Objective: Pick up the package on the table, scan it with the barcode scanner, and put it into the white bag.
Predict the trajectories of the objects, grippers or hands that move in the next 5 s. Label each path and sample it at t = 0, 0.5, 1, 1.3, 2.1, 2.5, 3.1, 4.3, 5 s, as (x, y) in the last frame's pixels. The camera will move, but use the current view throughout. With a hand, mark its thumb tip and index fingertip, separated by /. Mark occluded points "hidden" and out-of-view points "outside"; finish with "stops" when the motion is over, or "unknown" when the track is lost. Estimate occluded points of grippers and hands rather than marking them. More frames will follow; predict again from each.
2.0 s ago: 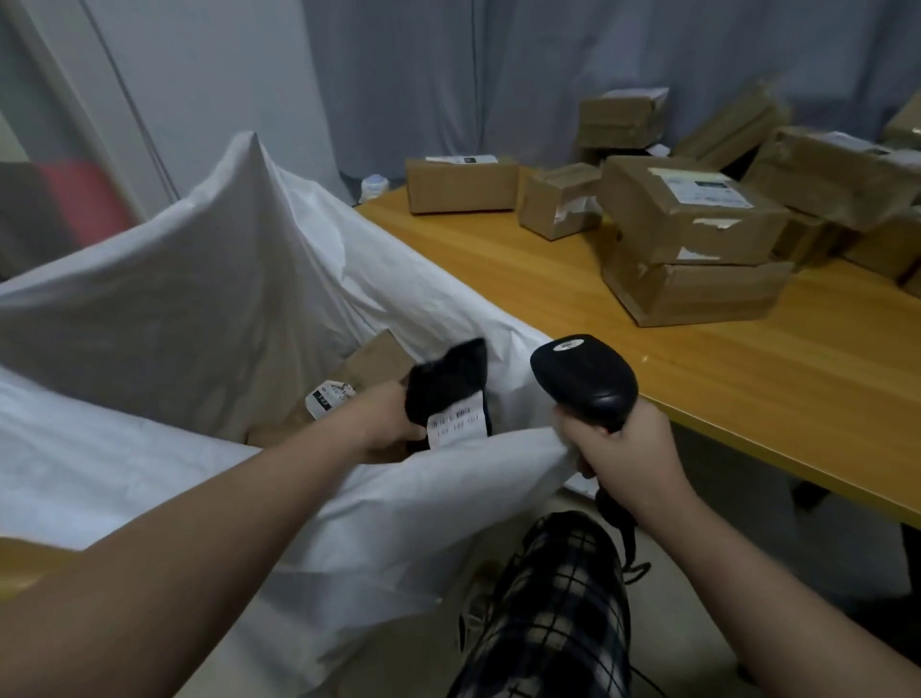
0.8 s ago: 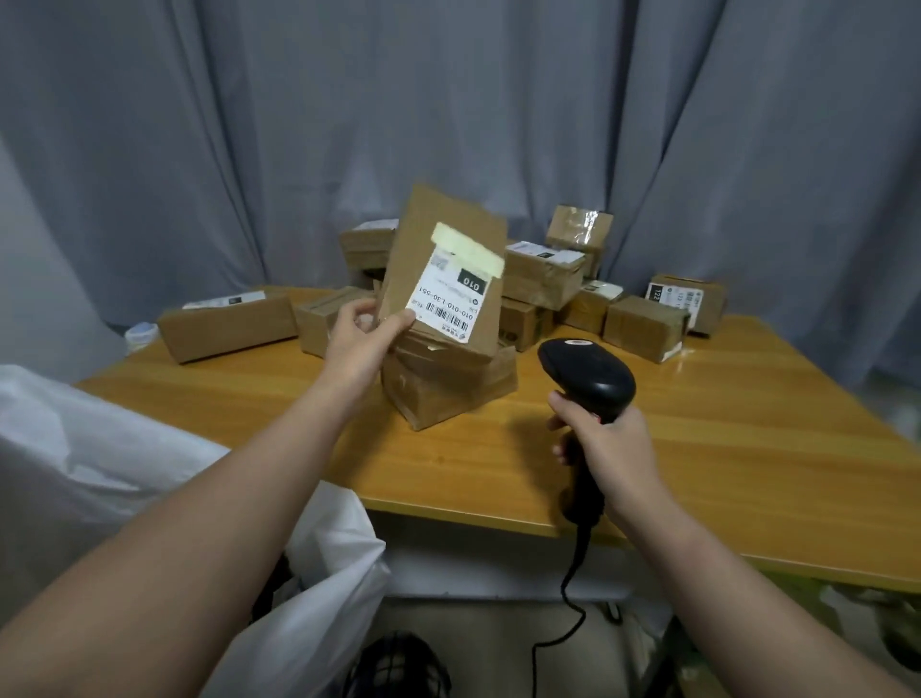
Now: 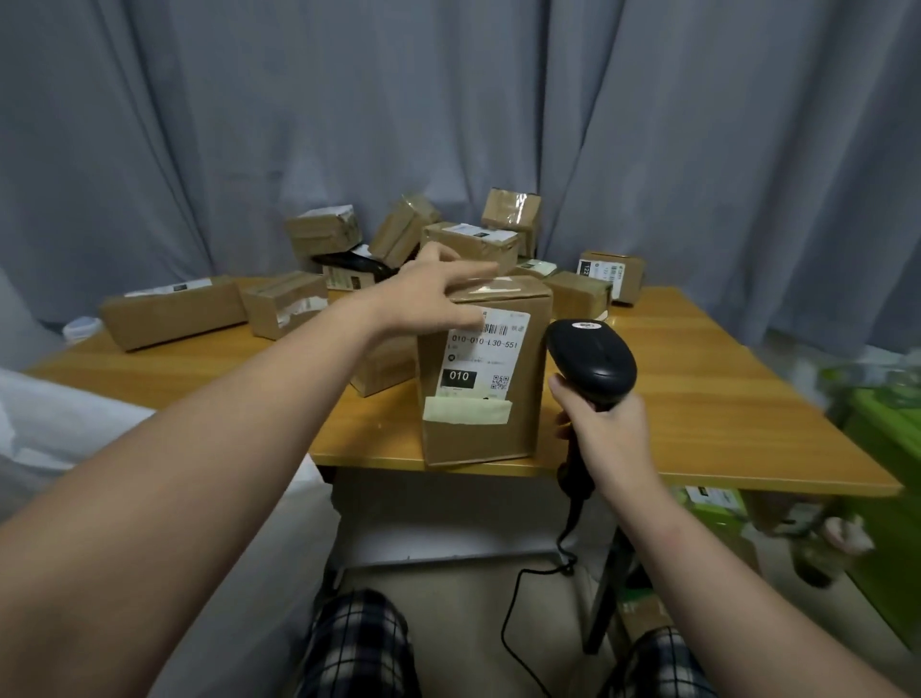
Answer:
black barcode scanner: (590, 381) (545, 413) (537, 392) (540, 396) (277, 382) (181, 451) (99, 459) (455, 373) (495, 402)
cardboard box with yellow note: (482, 374) (470, 355) (460, 350) (459, 350) (140, 293) (35, 517) outside outside outside
flat cardboard box with blue handwriting: (383, 366) (383, 366) (383, 366) (383, 366) (383, 366) (383, 366) (383, 366) (388, 335) (405, 369)
left hand: (487, 312)/(499, 255) (462, 411)/(435, 386) (458, 400)/(431, 382) (457, 399)/(426, 381) (158, 374)/(125, 365) (41, 565)/outside outside (394, 343)/(371, 302) (378, 381)/(389, 363)
right hand: (546, 379)/(556, 379) (508, 418)/(519, 427) (503, 391)/(505, 419) (505, 396)/(506, 422) (236, 410)/(248, 407) (137, 486)/(169, 466) (54, 486)/(97, 463) (426, 375)/(435, 386) (467, 399)/(469, 408)

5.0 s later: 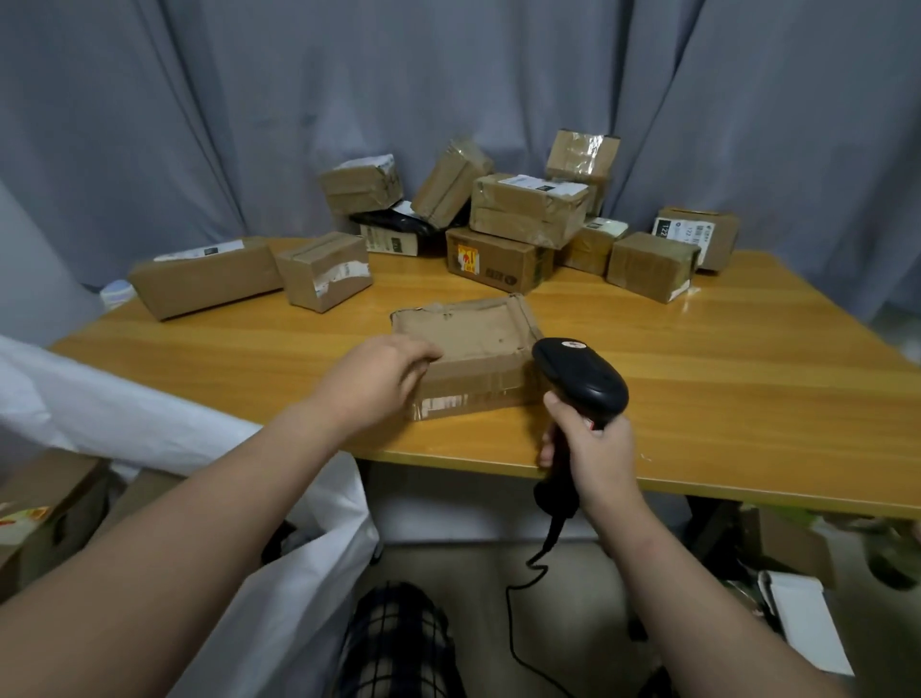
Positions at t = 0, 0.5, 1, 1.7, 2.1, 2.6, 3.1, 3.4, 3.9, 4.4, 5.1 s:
black barcode scanner: (578, 400) (608, 411) (678, 397) (648, 381) (608, 363) (633, 384) (642, 395) (604, 383) (601, 388) (604, 397) (616, 444)
flat cardboard box with blue handwriting: (468, 357) (485, 387) (498, 333) (478, 323) (502, 390) (513, 356) (526, 378) (492, 355) (491, 354) (489, 352) (485, 348)
left hand: (435, 368)/(446, 346) (477, 465)/(483, 359) (488, 403)/(439, 317) (463, 331)/(437, 255) (487, 394)/(395, 297) (473, 308)/(462, 264) (515, 405)/(438, 305) (492, 379)/(417, 295) (491, 375)/(421, 293) (490, 372)/(417, 295) (489, 370)/(413, 295)
right hand: (543, 395)/(544, 405) (558, 410)/(576, 375) (619, 388)/(627, 371) (596, 388)/(606, 376) (565, 383)/(581, 335) (590, 377)/(580, 373) (595, 400)/(599, 397) (563, 401)/(589, 435) (563, 403)/(589, 438) (568, 411)/(592, 454) (571, 461)/(593, 478)

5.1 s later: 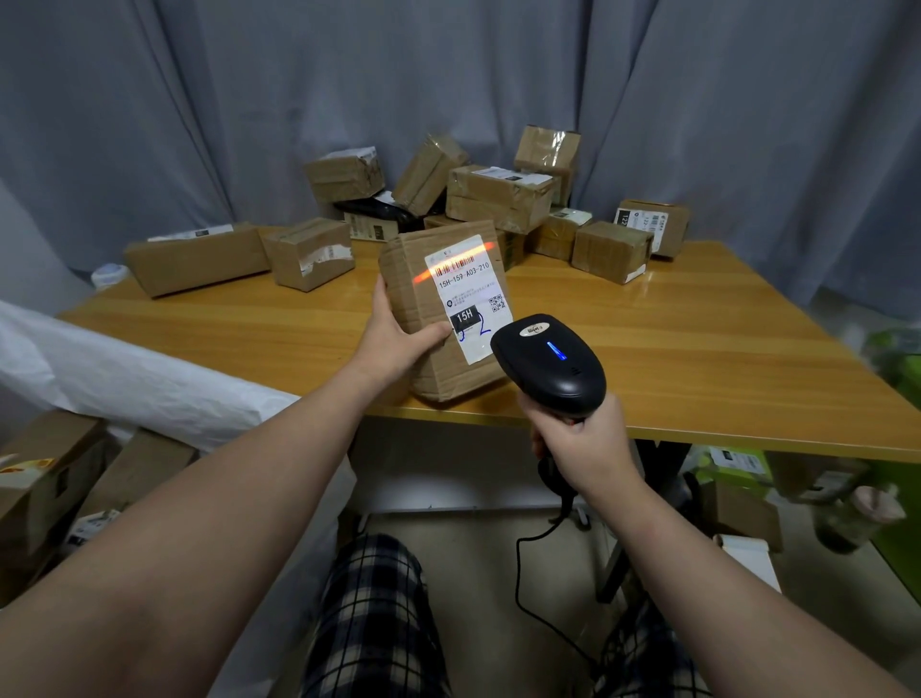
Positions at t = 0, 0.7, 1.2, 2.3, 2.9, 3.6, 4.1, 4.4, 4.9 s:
black barcode scanner: (551, 380) (389, 370) (264, 384) (358, 289) (397, 266) (532, 320) (569, 361) (557, 362) (549, 369)
flat cardboard box with blue handwriting: (449, 309) (283, 309) (22, 390) hidden hidden hidden hidden hidden hidden
small cardboard box with torn sticker: (309, 253) (309, 253) (309, 253) (309, 253) (319, 249) (438, 329) (474, 345) (479, 347) (476, 339)
left hand: (453, 328)/(387, 265) (293, 346)/(213, 290) (45, 405)/outside (290, 296)/(262, 270) (320, 247)/(283, 222) (433, 341)/(394, 289) (462, 330)/(420, 296) (469, 374)/(436, 313) (504, 363)/(429, 304)
right hand: (516, 396)/(532, 406) (355, 406)/(366, 397) (216, 412)/(228, 396) (323, 288)/(330, 296) (375, 253)/(372, 269) (503, 303)/(502, 315) (534, 342)/(536, 346) (522, 349)/(527, 342) (513, 363)/(513, 354)

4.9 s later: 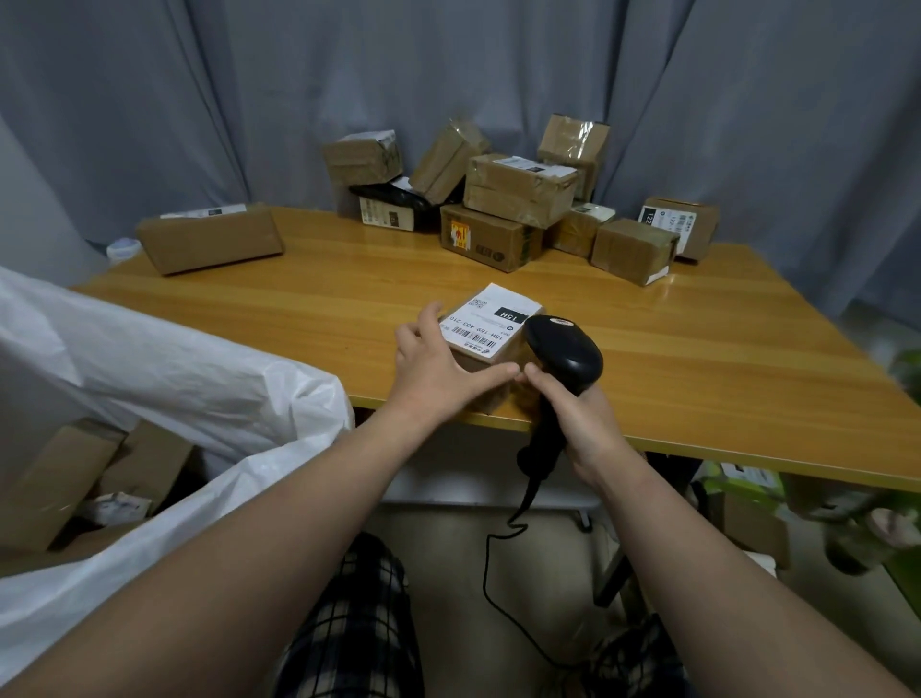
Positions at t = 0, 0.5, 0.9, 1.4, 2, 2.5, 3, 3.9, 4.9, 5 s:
black barcode scanner: (561, 374) (565, 363) (538, 404) (587, 407) (576, 409) (322, 381) (238, 397) (290, 237) (473, 291) (491, 306)
small cardboard box with torn sticker: (486, 338) (475, 333) (483, 332) (480, 327) (473, 326) (165, 298) (123, 429) hidden hidden hidden
long cardboard box with white label: (210, 239) (210, 239) (210, 239) (210, 239) (210, 239) (210, 239) (210, 239) (208, 231) (437, 335) (442, 344)
left hand: (515, 366)/(440, 299) (454, 342)/(470, 242) (504, 358)/(479, 282) (482, 359)/(461, 272) (478, 355)/(451, 261) (192, 340)/(107, 242) (143, 473)/(137, 390) (184, 210)/(160, 199) (382, 288)/(409, 278) (384, 291)/(381, 268)
right hand: (524, 366)/(524, 357) (526, 357)/(526, 339) (496, 400)/(495, 407) (551, 419)/(556, 432) (538, 421)/(546, 437) (291, 418)/(306, 426) (210, 426)/(232, 413) (254, 225)/(266, 244) (434, 288)/(443, 293) (448, 307)/(459, 310)

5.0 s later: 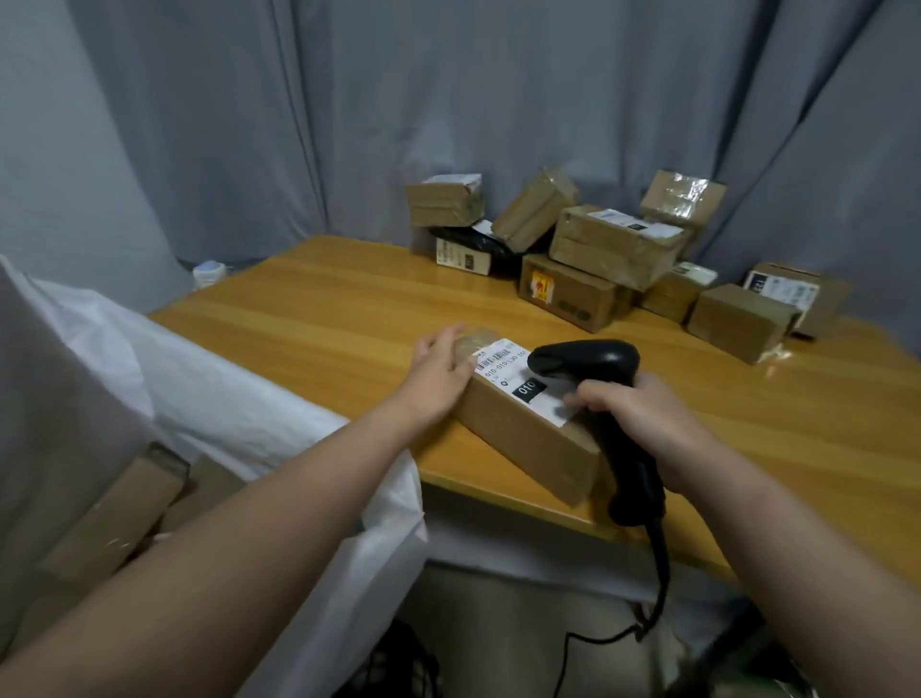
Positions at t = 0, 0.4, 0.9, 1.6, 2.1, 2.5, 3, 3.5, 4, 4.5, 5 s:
black barcode scanner: (607, 400) (618, 436) (629, 405) (619, 430) (625, 412) (593, 428) (606, 461) (605, 456) (455, 373) (238, 503) (432, 409)
long cardboard box with white label: (524, 414) (543, 428) (531, 362) (509, 353) (529, 384) (514, 384) (511, 378) (514, 377) (327, 342) (60, 560) hidden
left hand: (471, 356)/(468, 328) (534, 415)/(511, 418) (525, 413)/(504, 398) (519, 430)/(468, 382) (541, 397)/(465, 300) (510, 347)/(492, 267) (495, 325)/(482, 260) (495, 324)/(481, 267) (246, 299)/(225, 274) (32, 588)/(25, 533) (299, 424)/(295, 386)
right hand: (555, 395)/(566, 398) (590, 448)/(589, 428) (601, 427)/(611, 443) (593, 459)/(606, 484) (589, 433)/(604, 400) (563, 462)/(583, 443) (579, 507)/(598, 523) (581, 506)/(599, 517) (391, 422)/(398, 427) (153, 573)/(178, 549) (368, 422)/(390, 432)

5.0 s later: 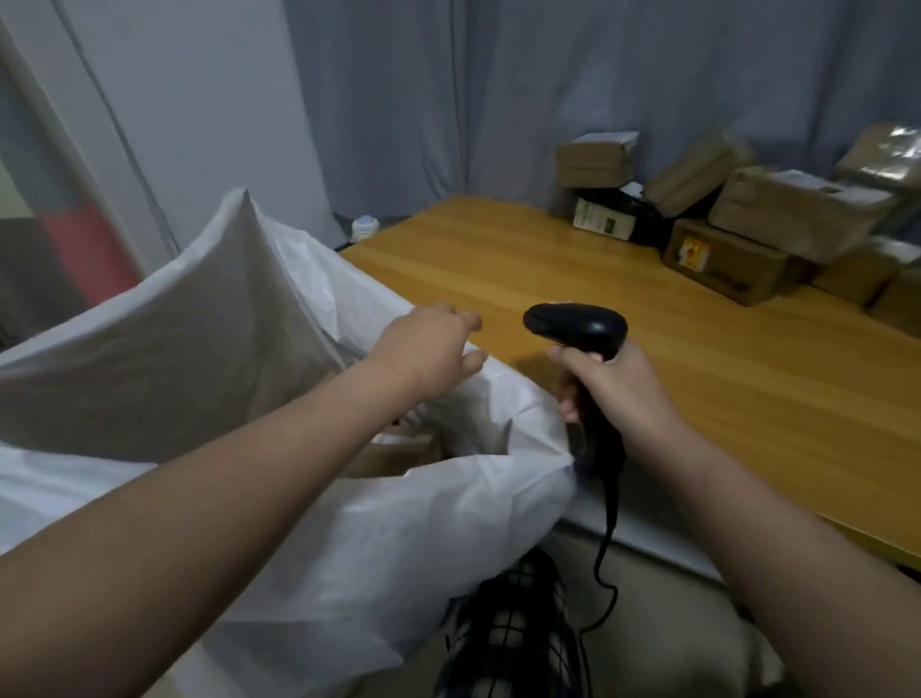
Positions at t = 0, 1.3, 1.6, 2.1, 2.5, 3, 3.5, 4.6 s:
black barcode scanner: (586, 357) (900, 505) stops
small cardboard box with blue-marked label: (596, 160) (596, 160) (596, 160) (597, 169) (580, 213) (537, 336) (537, 336) hidden
tape-wrapped brown box: (698, 173) (698, 173) (698, 173) (687, 196) (657, 236) (667, 359) stops
small cardboard box with cream label: (604, 220) (604, 220) (604, 220) (604, 220) (604, 220) (604, 220) (608, 212) (628, 179)
left hand: (484, 348)/(476, 318) (801, 249)/(780, 241) (679, 146)/(655, 136) (610, 137)/(575, 152) (597, 144)/(571, 158) (597, 182)/(580, 184) (603, 196)/(579, 186) (805, 226)/(821, 171)
right hand: (549, 352)/(562, 366) (894, 273)/outside (756, 141)/(774, 120) (701, 141)/(727, 137) (674, 142)/(678, 125) (646, 176)/(652, 176) (618, 195)/(637, 186) (852, 143)/outside

